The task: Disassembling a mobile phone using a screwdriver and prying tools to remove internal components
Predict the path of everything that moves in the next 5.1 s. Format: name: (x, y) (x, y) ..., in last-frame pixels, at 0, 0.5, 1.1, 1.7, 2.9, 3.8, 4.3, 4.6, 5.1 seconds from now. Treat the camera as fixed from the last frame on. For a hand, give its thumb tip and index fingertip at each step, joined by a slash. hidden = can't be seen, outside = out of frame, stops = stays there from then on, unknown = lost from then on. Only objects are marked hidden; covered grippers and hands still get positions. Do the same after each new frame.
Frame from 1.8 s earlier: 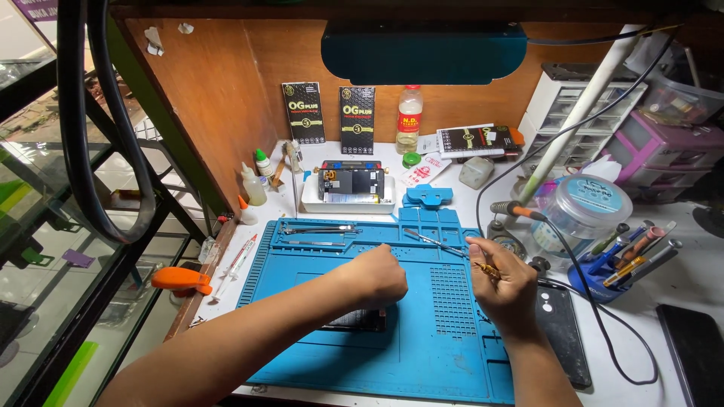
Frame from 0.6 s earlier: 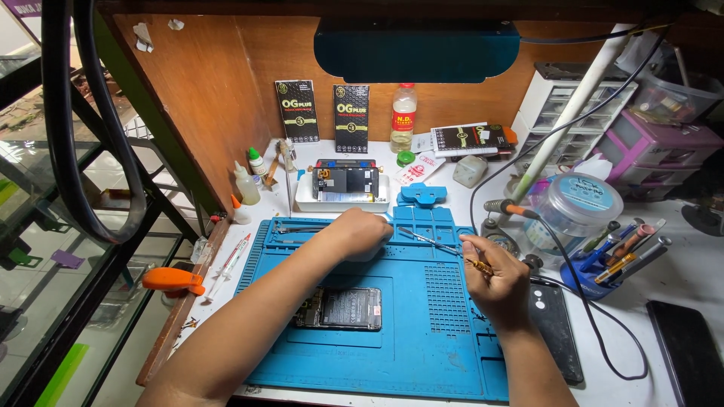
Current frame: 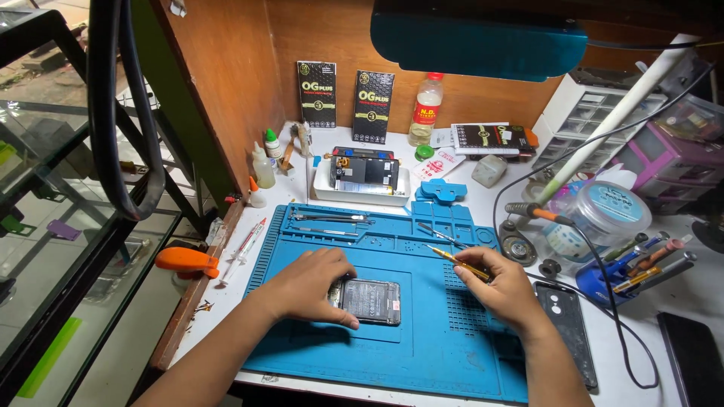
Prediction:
orange precision screwdriver: (462, 265) (440, 276) (429, 281) (420, 281) (417, 275) stops
right hand: (460, 270)/(457, 255) (449, 277)/(441, 266) (433, 278)/(431, 279) (411, 285)/(415, 282) (414, 280)/(421, 242) (412, 281)/(419, 250) (414, 279)/(420, 249) (412, 284)/(418, 248) (412, 286)/(419, 249)

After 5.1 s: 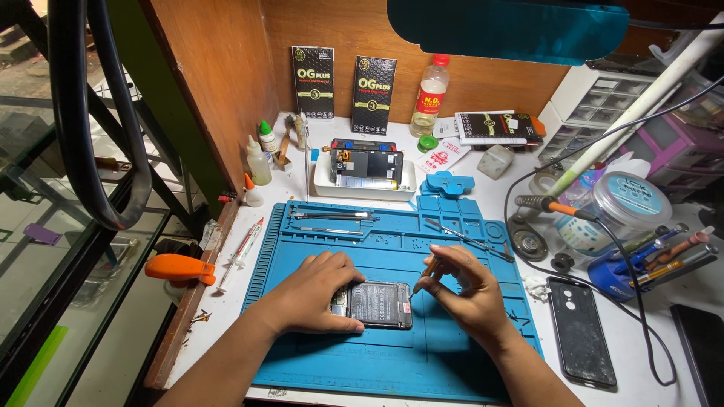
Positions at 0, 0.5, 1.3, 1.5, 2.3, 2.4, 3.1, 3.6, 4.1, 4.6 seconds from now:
orange precision screwdriver: (429, 275) (430, 275) (429, 275) (430, 275) (430, 276) (430, 277) (434, 269) (430, 272) (440, 267) (474, 253)
left hand: (361, 333)/(365, 282) (361, 332)/(366, 282) (361, 333)/(365, 281) (361, 333)/(365, 282) (360, 334)/(365, 282) (361, 333)/(364, 281) (361, 333)/(365, 281) (361, 333)/(366, 282) (360, 333)/(360, 286) (360, 287)/(362, 266)
right hand: (424, 288)/(431, 249) (425, 283)/(434, 253) (434, 278)/(433, 247) (429, 282)/(432, 254) (423, 288)/(428, 260) (428, 285)/(429, 256) (430, 278)/(438, 239) (426, 282)/(431, 243) (438, 273)/(450, 236) (470, 257)/(499, 220)

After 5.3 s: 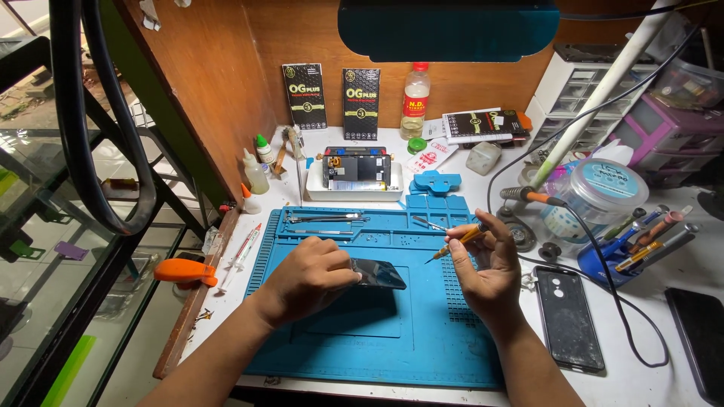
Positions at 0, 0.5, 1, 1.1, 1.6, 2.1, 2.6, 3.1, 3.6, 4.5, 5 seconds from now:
opened smartphone with exposed battery: (365, 274) (349, 289) (352, 298) stops
orange precision screwdriver: (456, 243) (456, 244) (456, 243) (457, 243) (466, 240) (469, 240) (466, 237) (409, 280) (402, 292) (392, 300) (396, 306)
left hand: (356, 277)/(346, 280) (344, 285)/(341, 274) (348, 295)/(346, 277) (348, 292)/(343, 280) (398, 279)/(397, 276) (401, 244)/(400, 239) (383, 234)/(386, 231) (344, 334)/(355, 277) (345, 329)/(354, 280) stops
right hand: (454, 247)/(477, 211) (453, 246)/(476, 208) (455, 244)/(476, 206) (455, 244)/(477, 206) (464, 241)/(490, 203) (466, 241)/(493, 204) (462, 242)/(493, 200) (406, 293)/(411, 250) (399, 306)/(401, 264) (386, 316)/(390, 281) (395, 317)/(390, 294)

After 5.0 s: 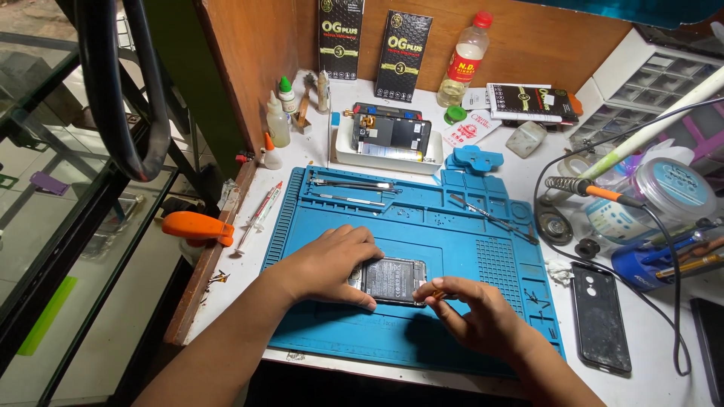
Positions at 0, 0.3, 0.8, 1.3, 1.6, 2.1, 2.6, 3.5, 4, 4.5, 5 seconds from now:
orange precision screwdriver: (438, 295) (441, 285) (443, 290) (445, 288) (445, 286) (442, 293) (443, 292) (447, 287) stops
right hand: (432, 305)/(436, 283) (428, 298)/(441, 266) (431, 308)/(442, 276) (434, 301)/(461, 264) (441, 298)/(463, 270) (442, 299)/(450, 278) (442, 302)/(446, 279) (427, 295)/(447, 272) (435, 290)/(453, 262) (426, 300)/(451, 272) (434, 293)/(453, 270)

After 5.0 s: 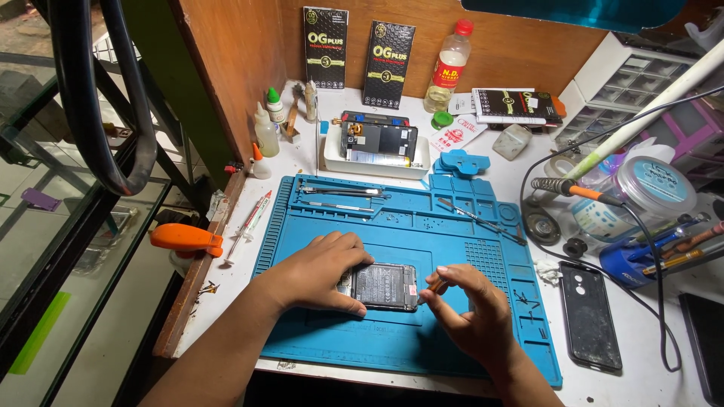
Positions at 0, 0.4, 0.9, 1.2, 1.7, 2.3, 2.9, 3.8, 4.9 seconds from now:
opened smartphone with exposed battery: (371, 285) (371, 286) (390, 292) (396, 295) stops
orange precision screwdriver: (436, 288) (438, 286) (457, 276) (468, 277) (481, 281) (509, 401) hidden hidden (484, 384)
left hand: (362, 316)/(373, 264) (362, 316)/(373, 264) (397, 311)/(396, 288) (418, 306)/(403, 307) (421, 308)/(407, 311) (475, 359)/(470, 357) (455, 351)/(450, 350) (427, 332)/(431, 334) (456, 372)/(452, 366)
right hand: (424, 296)/(440, 272) (430, 294)/(445, 264) (449, 275)/(466, 247) (455, 274)/(474, 250) (461, 280)/(482, 258) (465, 364)/(471, 360) (453, 368)/(448, 344) (441, 343)/(441, 343) (447, 372)/(450, 366)

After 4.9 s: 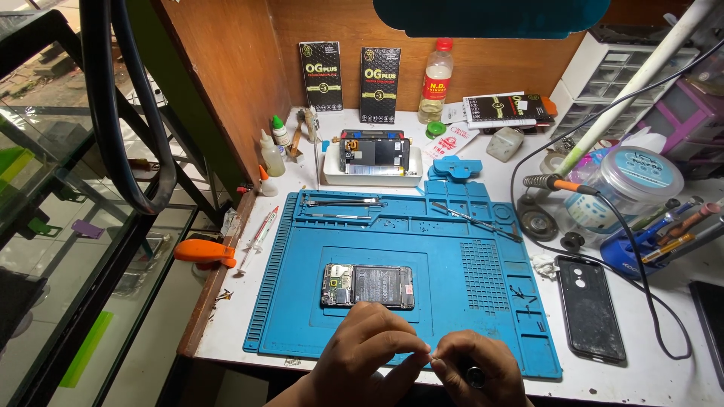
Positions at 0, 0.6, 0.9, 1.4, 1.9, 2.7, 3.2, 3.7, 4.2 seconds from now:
orange precision screwdriver: (468, 373) (471, 375) (466, 376) (470, 382) (473, 392) (485, 389) (483, 387) (465, 400) (470, 385)
left hand: (428, 355)/(423, 350) (427, 358)/(422, 357) (416, 371)/(422, 364) (421, 366)/(423, 363) (425, 378)/(424, 370) (420, 370)/(425, 366) (432, 377)/(431, 375) (423, 378)/(422, 378) (424, 370)/(422, 370)
right hand: (433, 363)/(436, 357) (433, 366)/(436, 362) (427, 370)/(430, 366) (424, 367)/(425, 368) (428, 381)/(427, 373) (436, 369)/(436, 375) (434, 377)/(438, 375) (429, 377)/(432, 399) (430, 373)/(429, 374)

